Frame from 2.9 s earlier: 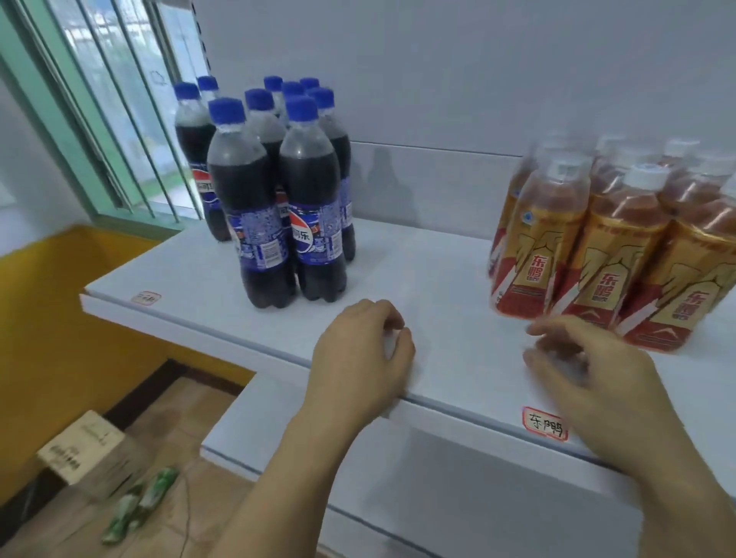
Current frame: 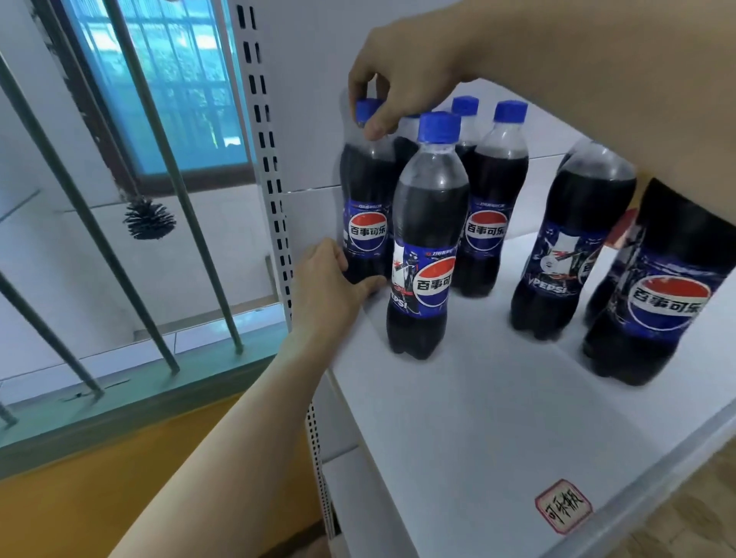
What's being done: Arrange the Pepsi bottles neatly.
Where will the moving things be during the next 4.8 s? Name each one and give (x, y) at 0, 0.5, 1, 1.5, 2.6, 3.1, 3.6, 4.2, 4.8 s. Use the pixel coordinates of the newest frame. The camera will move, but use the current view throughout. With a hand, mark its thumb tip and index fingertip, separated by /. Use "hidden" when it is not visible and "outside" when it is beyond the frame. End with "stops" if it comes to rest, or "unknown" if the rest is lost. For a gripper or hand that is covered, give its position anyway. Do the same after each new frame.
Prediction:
Pepsi bottle: (572, 212) (572, 212) (572, 212) (572, 212) (572, 212) (572, 212) (572, 212) (562, 225) (563, 222)
Pepsi bottle: (568, 242) (568, 242) (568, 242) (568, 242) (459, 229) (407, 218) (401, 209) stops
Pepsi bottle: (425, 244) (425, 244) (428, 243) (441, 219) hidden (468, 201) stops
left hand: (380, 279)/(338, 272) (379, 283)/(342, 274) (385, 297)/(372, 303) (438, 285)/(405, 286) (444, 326)/(398, 315) (400, 312)/(378, 303) (408, 317)/(388, 325) (530, 334)/(500, 332) (544, 312)/(536, 336)

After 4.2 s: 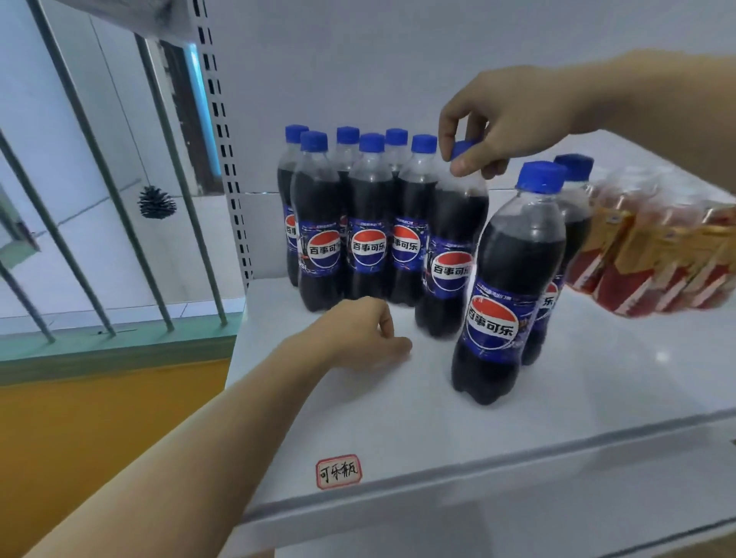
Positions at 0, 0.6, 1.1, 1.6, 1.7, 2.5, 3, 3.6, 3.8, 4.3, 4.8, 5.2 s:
Pepsi bottle: (557, 270) (557, 270) (557, 270) (557, 270) (557, 270) (557, 270) (536, 293) (335, 239) (331, 240) (332, 246) (320, 249) (317, 250)
Pepsi bottle: (506, 288) (506, 288) (505, 301) (384, 250) (381, 247) (389, 251) (389, 251) (389, 251) (389, 251) (389, 251) (389, 251) (396, 237)
Pepsi bottle: (370, 222) (370, 222) (370, 222) (370, 222) (370, 222) (370, 222) (370, 222) (370, 222) (370, 222) (370, 222) (370, 222) (364, 176)
left hand: (412, 342)/(390, 336) (422, 323)/(412, 344) (471, 401)/(478, 333) (389, 344)/(371, 296) (388, 333)/(365, 294) (399, 336)/(359, 339) (488, 398)/(474, 306) (356, 343)/(341, 271) (358, 338)/(327, 276) (357, 338)/(321, 280) (250, 235)/(271, 256) (290, 222)/(323, 240)
right hand: (444, 173)/(449, 162) (492, 76)/(488, 72) (523, 180)/(517, 175) (376, 158)/(365, 152) (375, 161)/(364, 149) (540, 107)/(541, 89) (563, 240)/(612, 195) (337, 146)/(324, 112) (325, 152)/(314, 126) (318, 152)/(316, 123) (478, 183)/(467, 185) (444, 220)/(411, 237)

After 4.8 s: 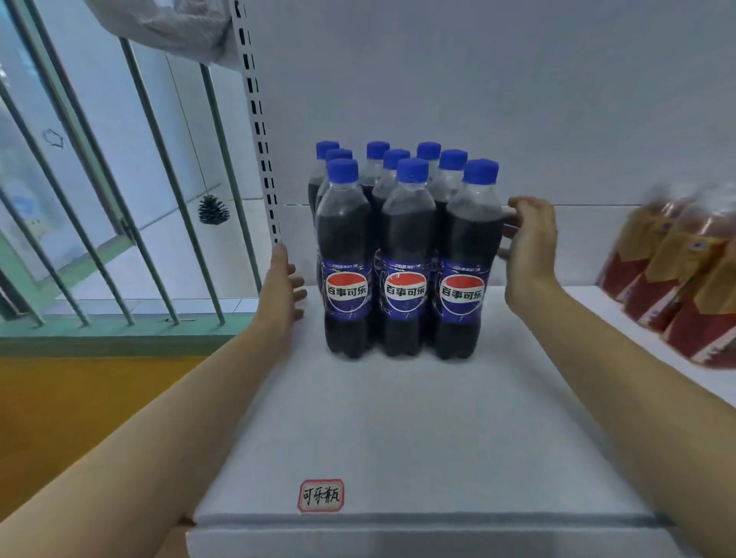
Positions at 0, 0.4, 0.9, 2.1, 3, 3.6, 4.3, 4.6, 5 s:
Pepsi bottle: (325, 196) hidden hidden (356, 188) (327, 195) hidden hidden hidden hidden
Pepsi bottle: (385, 193) (395, 191) hidden hidden (360, 196) hidden hidden hidden hidden
left hand: (278, 247)/(300, 266) (314, 236)/(349, 254) (322, 253)/(345, 265) (312, 243)/(352, 253) (387, 344)/(350, 265) (388, 344)/(353, 289) (394, 351)/(353, 288) (392, 348)/(353, 287) (376, 345)/(347, 296)
right hand: (515, 202)/(504, 202) (476, 239)/(435, 257) (470, 245)/(436, 262) (469, 246)/(438, 265) (400, 320)/(462, 270) (416, 336)/(466, 278) (430, 320)/(461, 271) (425, 319)/(459, 271) (437, 336)/(457, 283)

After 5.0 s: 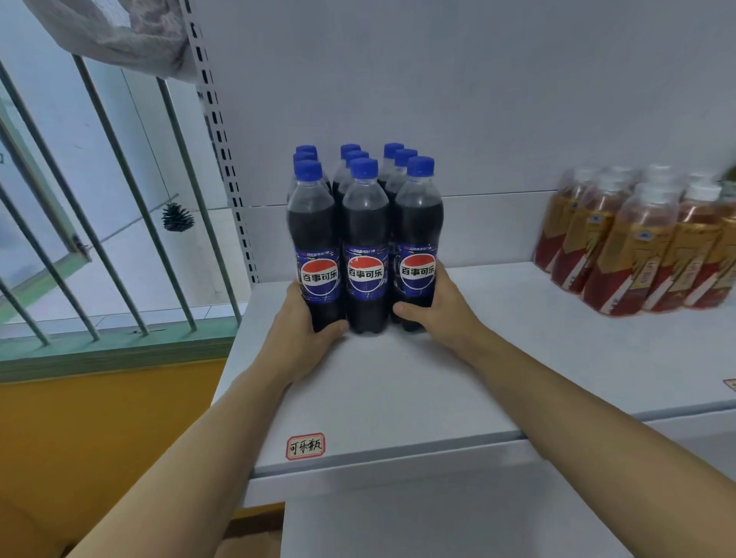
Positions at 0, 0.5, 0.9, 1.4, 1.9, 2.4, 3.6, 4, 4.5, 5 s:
Pepsi bottle: (366, 249) (367, 247) (370, 265) stops
Pepsi bottle: (417, 245) (418, 246) (471, 240) stops
group of amber energy drink bottles: (638, 242) (638, 242) (638, 242) (638, 242) (652, 247) (654, 246) (636, 245) (622, 245) (622, 245) (637, 240)
left hand: (345, 324)/(315, 284) (345, 315)/(297, 272) (438, 348)/(443, 327) (617, 246)/(602, 238) (594, 224)/(621, 231) (585, 228)/(626, 229) (564, 223)/(606, 230) (554, 224)/(584, 232) (554, 233)/(571, 245) (617, 302)/(564, 253)
right hand: (398, 312)/(411, 265) (393, 314)/(414, 265) (481, 342)/(493, 278) (713, 284)/(706, 257) (726, 221)/(687, 227) (694, 219)/(671, 232) (664, 220)/(645, 235) (651, 221)/(637, 232) (698, 211)/(641, 222) (647, 285)/(656, 232)

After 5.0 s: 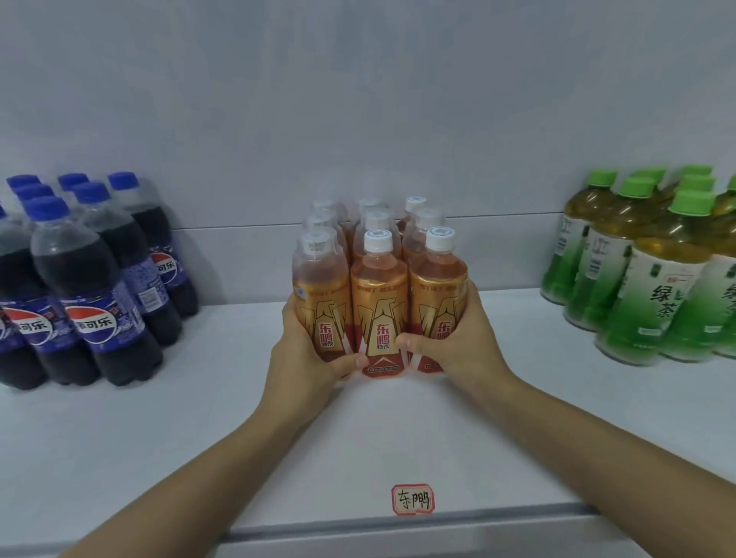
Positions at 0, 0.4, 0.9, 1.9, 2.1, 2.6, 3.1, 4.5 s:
group of green tea bottles: (653, 265) (653, 265) (653, 265) (653, 265) (653, 265) (653, 265) (653, 265) (672, 269)
left hand: (365, 362)/(318, 299) (356, 367)/(327, 307) (352, 368)/(323, 309) (285, 259)/(338, 268) (293, 263)/(340, 270) (291, 268)/(335, 272) (336, 336)/(346, 347) (593, 250)/(631, 265)
right hand: (396, 345)/(436, 277) (416, 354)/(439, 288) (404, 358)/(441, 289) (470, 241)/(417, 253) (456, 246)/(411, 262) (474, 253)/(422, 261) (513, 346)/(502, 313) (711, 254)/(706, 271)

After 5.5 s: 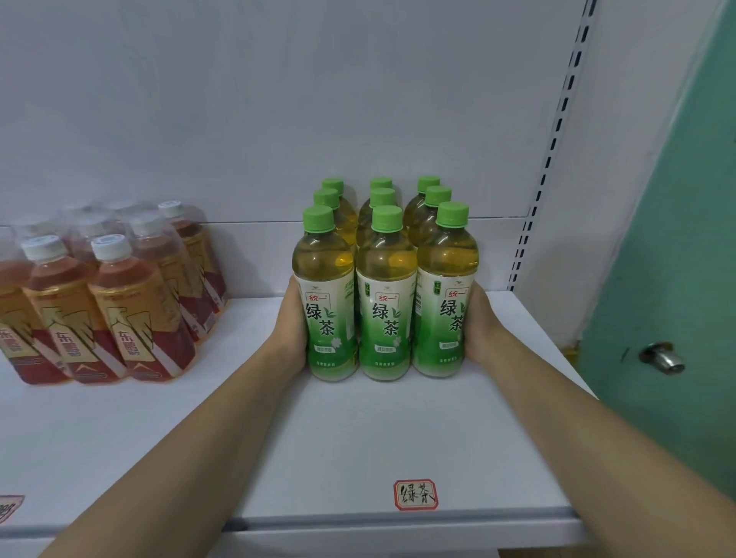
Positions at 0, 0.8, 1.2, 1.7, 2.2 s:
left hand: (306, 268)/(345, 284) (343, 364)/(327, 307) (336, 360)/(317, 306) (342, 360)/(322, 312) (347, 369)/(329, 320)
right hand: (446, 270)/(422, 284) (427, 366)/(448, 300) (423, 363)/(451, 298) (376, 351)/(448, 296) (417, 366)/(449, 306)

